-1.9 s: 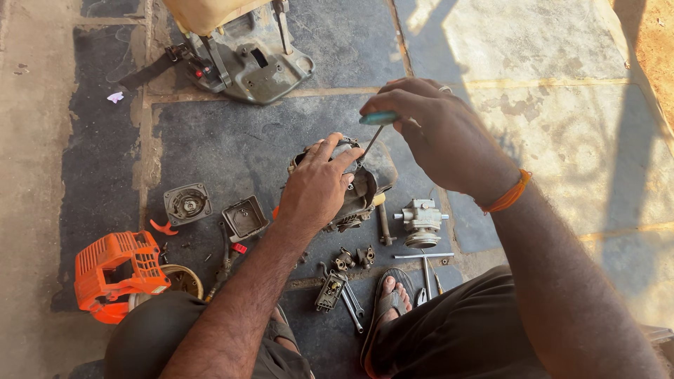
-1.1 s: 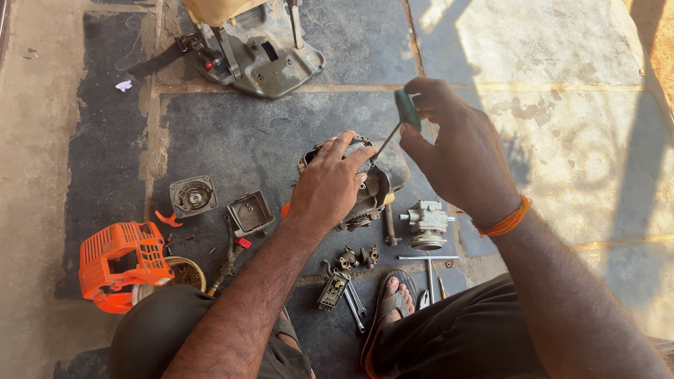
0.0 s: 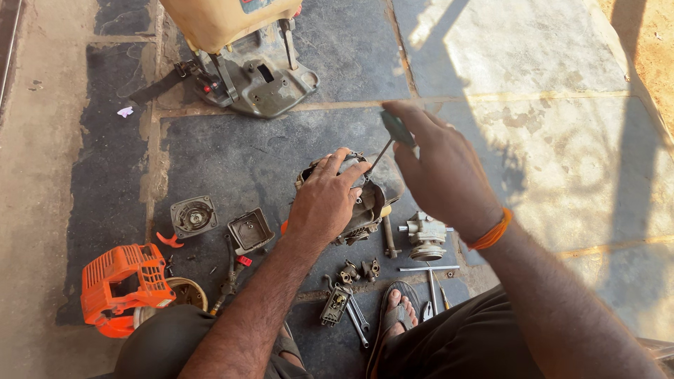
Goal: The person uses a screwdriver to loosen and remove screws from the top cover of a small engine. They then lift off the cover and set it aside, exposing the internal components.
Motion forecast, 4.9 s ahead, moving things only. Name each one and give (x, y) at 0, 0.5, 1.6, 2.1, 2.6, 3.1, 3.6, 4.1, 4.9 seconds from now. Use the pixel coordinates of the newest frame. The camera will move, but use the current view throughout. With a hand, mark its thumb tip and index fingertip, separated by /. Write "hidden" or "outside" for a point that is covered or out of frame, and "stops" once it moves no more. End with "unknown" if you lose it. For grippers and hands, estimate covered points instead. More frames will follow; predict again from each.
teal T-handle screwdriver: (392, 139) (394, 137) (394, 142) (401, 132) (399, 133) (399, 132) (400, 130) (409, 137) (407, 127)
left hand: (360, 194)/(365, 165) (363, 192)/(368, 162) (365, 190)/(369, 159) (366, 189)/(370, 158) (365, 188)/(369, 157) (366, 188)/(369, 155) (374, 184)/(372, 155) (381, 168)/(374, 154) (380, 168)/(376, 150)
right hand: (396, 147)/(391, 110) (404, 135)/(405, 111) (414, 129)/(395, 127) (407, 136)/(393, 113) (393, 139)/(403, 98) (406, 123)/(402, 113) (419, 120)/(407, 131) (429, 114)/(412, 98) (432, 106)/(415, 110)

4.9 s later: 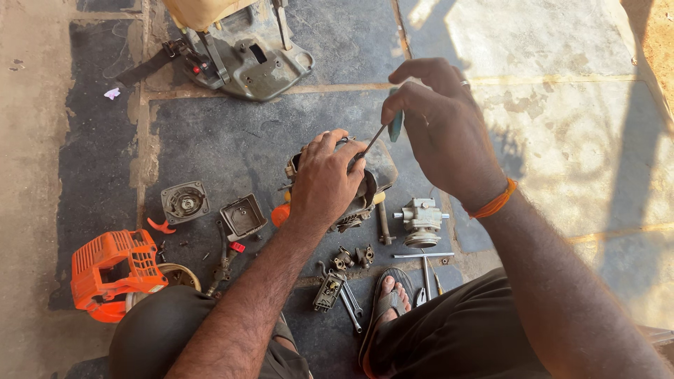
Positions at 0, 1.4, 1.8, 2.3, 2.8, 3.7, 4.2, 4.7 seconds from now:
teal T-handle screwdriver: (388, 126) (391, 87) (406, 106) (431, 206) (439, 310) (451, 268) (442, 273) (656, 285)
small dark screw: hidden (358, 147) (346, 169) (331, 217) hidden hidden hidden hidden
left hand: (364, 164)/(361, 146) (363, 147)/(360, 136) (348, 176)/(345, 169) (332, 228)/(327, 221) (282, 294)/(279, 286) (265, 264)/(257, 265) (258, 182)/(251, 191) (326, 183)/(296, 147)
right hand: (409, 108)/(391, 112) (400, 111)/(391, 92) (419, 135)/(409, 117) (396, 172)/(416, 176) (490, 164)/(479, 145) (430, 278)/(434, 265) (436, 264)/(438, 259) outside/(642, 251)

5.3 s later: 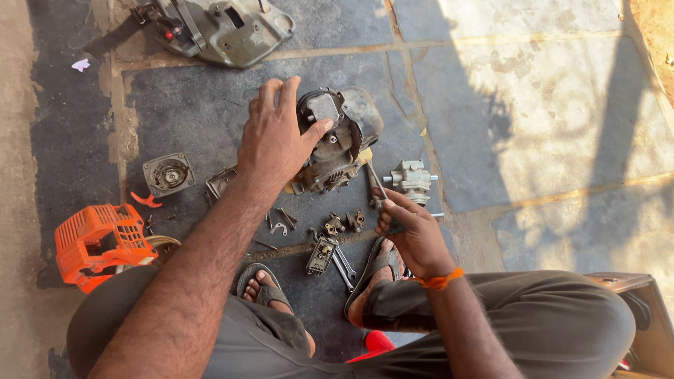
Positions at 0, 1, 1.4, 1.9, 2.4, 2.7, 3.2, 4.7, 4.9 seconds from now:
teal T-handle screwdriver: (383, 197) (375, 188) (376, 190) (379, 198) (376, 194) (368, 188) (372, 207) (382, 199) (383, 196)
left hand: (329, 128)/(292, 81) (340, 125)/(321, 78) (340, 126)/(322, 82) (351, 115)/(318, 85) (355, 110)/(331, 82) (354, 113)/(332, 86) (352, 109)/(323, 76) (377, 176)/(377, 183) (377, 176)/(378, 183)
right hand: (390, 202)/(376, 190) (379, 189)/(367, 182) (379, 189)/(365, 180) (376, 192)/(361, 176) (372, 189)/(362, 189) (359, 197)/(369, 182) (382, 203)/(364, 203) (402, 198)/(371, 213) (377, 210)/(385, 192)

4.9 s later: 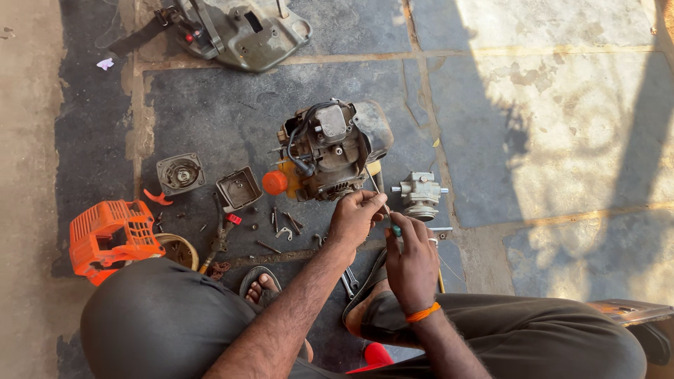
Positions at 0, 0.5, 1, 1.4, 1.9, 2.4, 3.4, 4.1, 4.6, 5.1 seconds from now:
right hand: (381, 232)/(391, 214) (409, 213)/(384, 218) (414, 209)/(369, 231) (366, 235)/(406, 203) (398, 221)/(364, 237) (386, 234)/(371, 228) (420, 218)/(365, 236) (406, 219)/(361, 241) (382, 235)/(373, 227) (378, 235)/(383, 214)

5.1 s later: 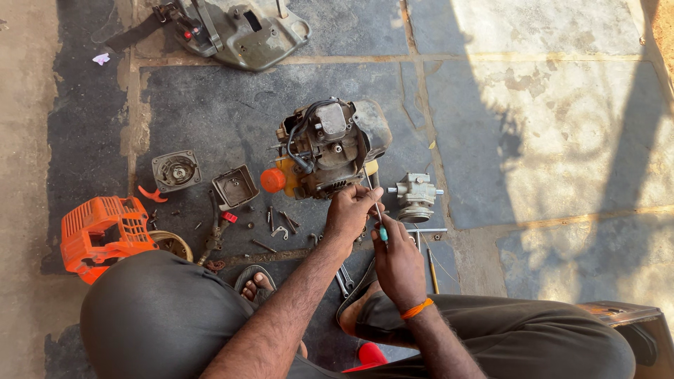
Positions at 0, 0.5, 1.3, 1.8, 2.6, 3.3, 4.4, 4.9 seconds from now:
teal T-handle screwdriver: (380, 223) (383, 220) (365, 214) (337, 218) (230, 150) (246, 144) (450, 153) (383, 176)
left hand: (379, 190)/(375, 199) (374, 189)/(379, 198) (366, 221)/(361, 225) (320, 227)/(314, 230) (224, 168)/(221, 176) (244, 163)/(240, 171) (353, 143)/(317, 90) (343, 161)/(322, 88)
right hand: (373, 233)/(379, 213) (391, 211)/(389, 203) (368, 196)/(367, 197) (344, 210)/(342, 212) (218, 274)/(226, 266) (251, 254)/(260, 238) (459, 153)/(449, 155) (388, 160)/(379, 163)

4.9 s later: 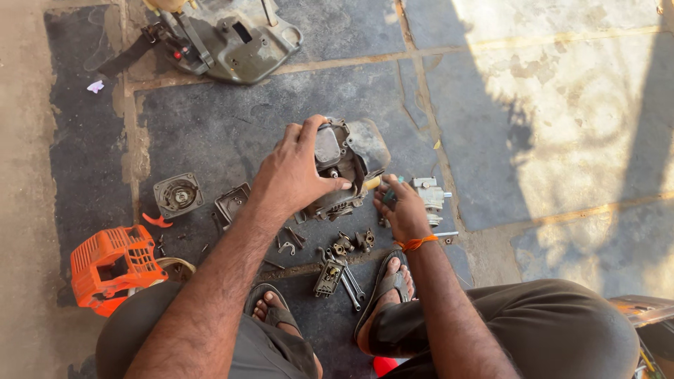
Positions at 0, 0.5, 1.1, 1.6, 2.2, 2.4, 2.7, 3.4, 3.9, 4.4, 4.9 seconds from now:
teal T-handle screwdriver: (390, 192) (377, 187) (398, 170) (430, 152) (426, 162) (418, 175) (407, 205) (461, 163) (413, 122) (412, 124) (400, 119)
small engine with yellow fuel tank: (337, 168) (336, 170) (333, 159) (358, 156) (343, 158) (342, 160) (350, 171) (356, 172) stops
left hand: (347, 191)/(320, 118) (332, 185)/(309, 121) (314, 176)/(272, 112) (331, 194)/(299, 129) (298, 135)/(283, 118) (307, 113)/(294, 105) (330, 103)/(322, 105) (334, 106)/(318, 104) (345, 109)/(317, 104) stops
right hand: (394, 176)/(385, 178) (369, 179)/(365, 180) (376, 161)/(383, 163) (400, 152)/(419, 147) (381, 163)/(417, 168) (370, 179)/(411, 188) (371, 204)/(405, 207) (448, 156)/(453, 172) (416, 100)/(421, 125) (414, 103)/(418, 126) (398, 102)/(407, 103)

